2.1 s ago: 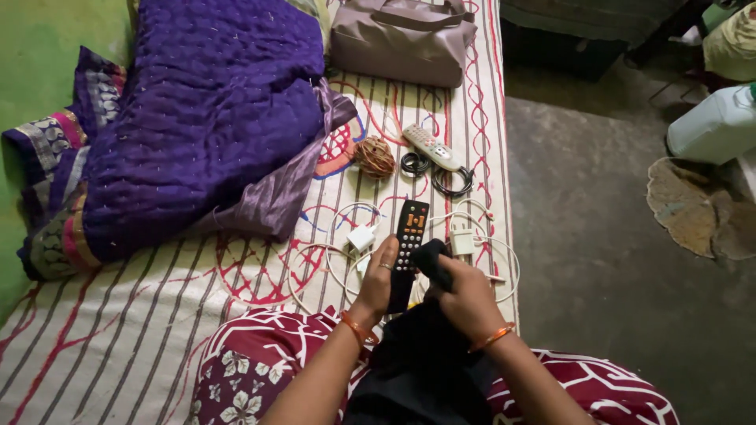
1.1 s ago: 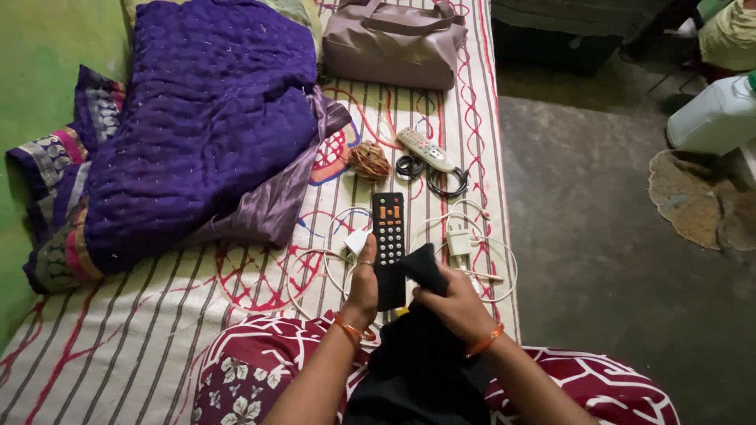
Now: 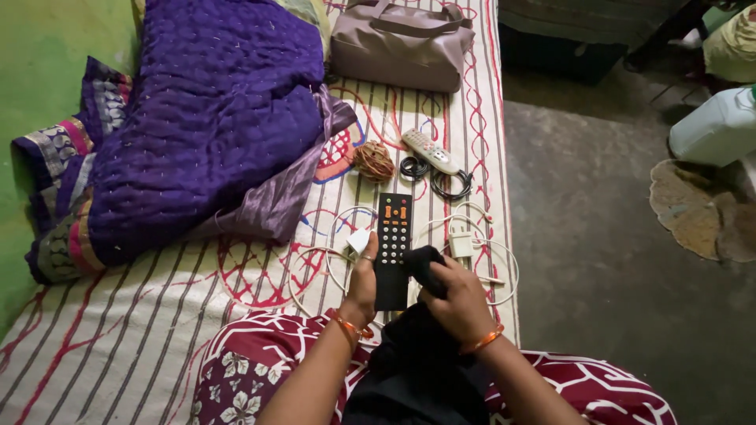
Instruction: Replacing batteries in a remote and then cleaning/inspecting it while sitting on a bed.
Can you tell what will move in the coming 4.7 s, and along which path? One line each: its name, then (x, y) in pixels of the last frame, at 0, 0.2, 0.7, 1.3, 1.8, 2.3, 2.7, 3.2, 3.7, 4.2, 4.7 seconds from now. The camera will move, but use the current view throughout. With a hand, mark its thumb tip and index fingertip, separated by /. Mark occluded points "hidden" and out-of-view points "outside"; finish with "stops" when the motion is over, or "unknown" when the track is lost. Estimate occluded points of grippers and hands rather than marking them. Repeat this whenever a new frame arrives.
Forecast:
black remote control: (393, 250) (392, 249) (398, 250) (401, 247) (399, 251) (397, 248) (391, 247) (397, 249) (410, 259) (407, 274) (409, 280)
left hand: (372, 233)/(399, 245) (372, 233)/(398, 244) (377, 236)/(410, 249) (384, 239)/(416, 238) (379, 238)/(412, 237) (376, 235)/(412, 239) (369, 231)/(405, 235) (376, 232)/(411, 238) (397, 242)/(420, 259) (403, 248)/(421, 266) (407, 253)/(425, 274)
right hand: (424, 291)/(423, 268) (423, 292)/(418, 266) (427, 285)/(429, 260) (417, 299)/(418, 278) (419, 292)/(416, 269) (411, 308)/(409, 283) (425, 291)/(427, 267) (417, 295)/(416, 277) (429, 280)/(430, 261) (435, 284)/(435, 261) (441, 279)/(440, 258)

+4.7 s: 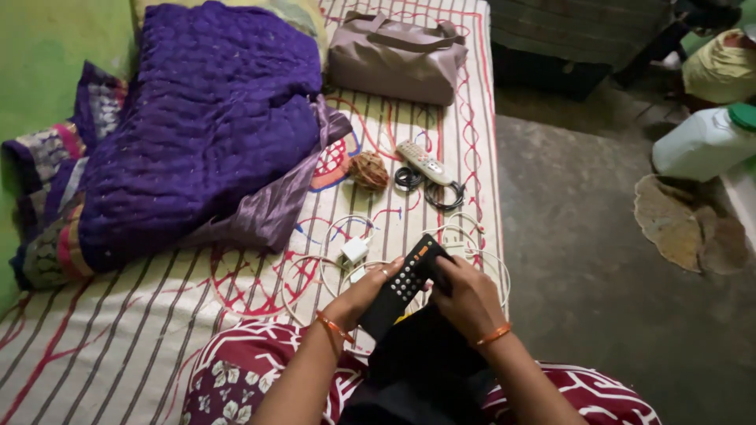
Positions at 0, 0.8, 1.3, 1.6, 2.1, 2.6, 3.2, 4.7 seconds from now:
black cloth: (425, 346) (409, 355) (420, 348) (414, 353) (422, 349) (424, 347) (417, 353) (423, 347)
left hand: (401, 260)/(419, 282) (396, 263)/(413, 267) (404, 261)/(418, 279) (402, 260)/(424, 274) (398, 258)/(418, 270) (402, 261)/(419, 280) (397, 260)/(416, 270) (395, 258)/(414, 273)
right hand: (434, 287)/(434, 266) (412, 304)/(412, 291) (425, 291)/(430, 263) (415, 312)/(413, 283) (429, 298)/(429, 276) (429, 293)/(429, 268) (419, 309)/(416, 290) (429, 290)/(429, 272)

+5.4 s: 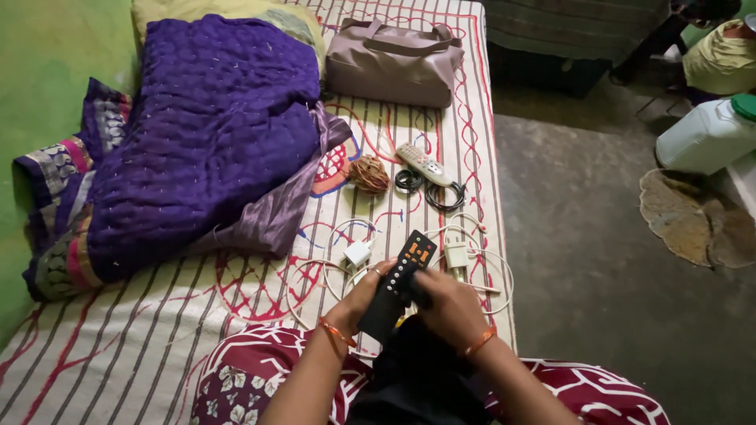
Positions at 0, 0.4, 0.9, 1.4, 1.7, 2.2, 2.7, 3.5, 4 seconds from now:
black remote control: (395, 284) (393, 285) (397, 288) (398, 289) (398, 288) (403, 285) (407, 288) stops
black cloth: (417, 352) (413, 354) (424, 350) (432, 344) (429, 346) stops
left hand: (389, 260)/(409, 281) (388, 260)/(406, 280) (390, 262)/(412, 275) (392, 260)/(416, 274) (391, 261)/(414, 281) (395, 261)/(413, 281) (399, 270)/(407, 272) stops
right hand: (420, 302)/(414, 279) (410, 305)/(405, 287) (417, 289)/(426, 275) (440, 264)/(452, 253) (434, 292)/(438, 273) (438, 287)/(443, 274) (438, 282)/(438, 265) (443, 291)/(444, 268) (438, 296)/(435, 271)

